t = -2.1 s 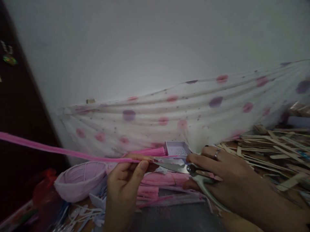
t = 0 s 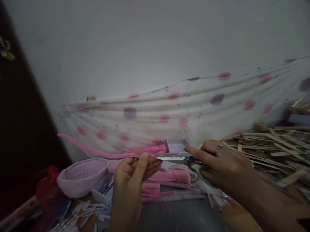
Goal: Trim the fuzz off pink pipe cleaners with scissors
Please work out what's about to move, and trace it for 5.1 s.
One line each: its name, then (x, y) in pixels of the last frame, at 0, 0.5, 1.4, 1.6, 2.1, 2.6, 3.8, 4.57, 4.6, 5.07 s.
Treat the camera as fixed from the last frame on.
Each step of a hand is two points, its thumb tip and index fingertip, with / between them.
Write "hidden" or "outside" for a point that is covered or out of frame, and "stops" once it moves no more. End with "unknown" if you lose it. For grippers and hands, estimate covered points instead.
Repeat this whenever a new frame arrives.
scissors with pale green handles: (191, 159) (191, 159) (193, 160) (194, 162) (193, 161) (204, 154) (196, 163) (193, 163) stops
pair of pink pipe cleaners: (116, 156) (119, 155) (120, 158) (119, 159) (118, 159) (129, 155) (112, 159) (115, 153) stops
left hand: (152, 153)/(150, 157) (153, 152)/(152, 157) (156, 152)/(151, 157) (155, 152)/(153, 159) (154, 152)/(154, 158) (158, 152)/(158, 158) (157, 152)/(154, 155) stops
right hand: (206, 157)/(186, 150) (193, 154)/(187, 151) (203, 155)/(189, 152) (198, 157)/(189, 153) (199, 157)/(189, 153) (196, 164)/(193, 147) (206, 159)/(192, 155) (191, 163)/(187, 153) (190, 164)/(187, 153) (188, 166)/(186, 156)

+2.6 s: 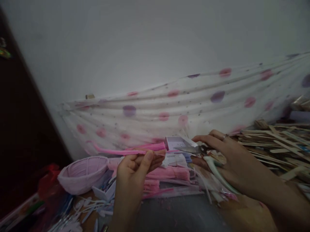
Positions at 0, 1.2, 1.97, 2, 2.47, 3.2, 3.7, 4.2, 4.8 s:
scissors with pale green handles: (202, 151) (194, 160) (192, 160) (191, 160) (191, 161) (201, 150) (197, 148) (192, 155) (185, 160)
pair of pink pipe cleaners: (127, 153) (110, 156) (113, 150) (113, 150) (112, 151) (143, 152) (151, 147) (133, 143) (140, 145)
left hand: (156, 149)/(156, 155) (156, 150)/(152, 152) (154, 149)/(150, 152) (153, 149)/(150, 152) (153, 150)/(151, 154) (173, 156)/(172, 160) (163, 148)/(160, 148) (145, 144)/(144, 147) (153, 146)/(151, 149)
right hand: (194, 161)/(192, 144) (205, 156)/(190, 152) (190, 161)/(186, 151) (189, 161)/(186, 151) (187, 163)/(185, 153) (186, 162)/(188, 154) (183, 162)/(186, 153) (184, 167)/(181, 145) (178, 170)/(176, 155)

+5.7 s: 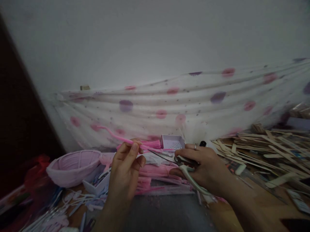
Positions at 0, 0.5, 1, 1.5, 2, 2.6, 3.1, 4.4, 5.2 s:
scissors with pale green handles: (180, 163) (188, 156) (184, 155) (175, 161) (178, 163) (187, 154) (186, 152) (173, 157) (173, 156)
pair of pink pipe cleaners: (129, 141) (126, 140) (124, 141) (120, 143) (120, 144) (130, 143) (136, 146) (116, 142) (114, 145)
left hand: (140, 143)/(137, 144) (141, 144)/(138, 146) (138, 144)/(134, 147) (133, 146)/(131, 150) (130, 145)/(128, 149) (150, 146)/(146, 156) (153, 145)/(152, 149) (135, 140)/(129, 150) (133, 140)/(125, 149)
right hand: (171, 170)/(174, 159) (179, 168)/(178, 155) (172, 168)/(174, 148) (168, 170)/(170, 155) (168, 169)/(170, 158) (173, 160)/(174, 154) (174, 157)/(174, 152) (176, 159)/(168, 145) (179, 158)/(169, 145)

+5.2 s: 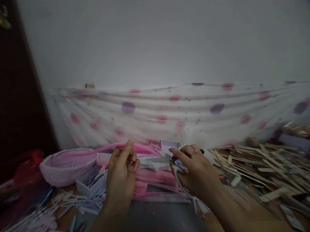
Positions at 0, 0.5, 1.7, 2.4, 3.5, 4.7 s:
scissors with pale green handles: (173, 162) (174, 160) (174, 160) (173, 164) (180, 163) (178, 167)
pair of pink pipe cleaners: (119, 145) (123, 147) (125, 147) (122, 146) (124, 140) (132, 142)
left hand: (138, 142)/(128, 150) (139, 142)/(132, 153) (139, 143)/(133, 153) (136, 141)/(130, 151) (141, 142)/(138, 145) (145, 147)/(144, 148)
right hand: (179, 164)/(170, 150) (178, 162)/(170, 149) (175, 161)/(170, 151) (171, 165)/(170, 160) (172, 182)/(171, 158) (171, 177)/(173, 164)

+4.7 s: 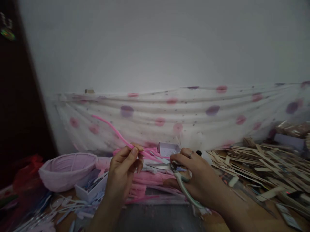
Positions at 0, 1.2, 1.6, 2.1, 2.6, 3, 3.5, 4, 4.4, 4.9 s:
pair of pink pipe cleaners: (129, 144) (125, 146) (126, 145) (124, 143) (124, 139) (124, 141) (150, 149) (128, 146) (136, 146) (137, 151)
left hand: (141, 149)/(141, 150) (131, 146)/(131, 149) (131, 145)/(130, 147) (131, 144)/(130, 145) (134, 143)/(132, 140) (137, 146)/(134, 146) (158, 161)/(143, 153) (138, 144)/(135, 156) (156, 152)/(144, 151) (141, 144)/(142, 155)
right hand: (167, 178)/(170, 165) (165, 178)/(171, 169) (167, 178)/(172, 169) (168, 175)/(174, 167) (170, 181)/(169, 160) (168, 178)/(167, 162) (179, 175)/(170, 164) (174, 177)/(170, 165) (179, 162)/(168, 192) (157, 180)/(159, 170)

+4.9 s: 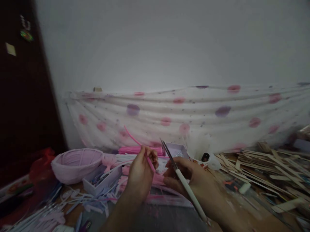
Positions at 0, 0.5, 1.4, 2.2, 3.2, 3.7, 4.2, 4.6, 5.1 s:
scissors with pale green handles: (177, 171) (179, 167) (193, 160) (190, 160) (192, 159) (187, 164) (185, 167) stops
pair of pink pipe cleaners: (143, 150) (145, 147) (148, 151) (148, 153) (153, 147) (143, 145) (136, 144) (135, 144) (138, 145)
left hand: (148, 143)/(149, 154) (148, 144)/(156, 150) (155, 147)/(157, 147) (163, 152)/(160, 160) (163, 153)/(163, 157) (151, 147)/(151, 150) (149, 147)/(146, 145) stops
right hand: (164, 180)/(166, 170) (167, 178)/(168, 167) (179, 172)/(180, 160) (178, 171)/(176, 160) (180, 170)/(182, 162) (182, 183)/(179, 158) (178, 176)/(178, 158) (178, 176)/(177, 156) (176, 177)/(177, 161)

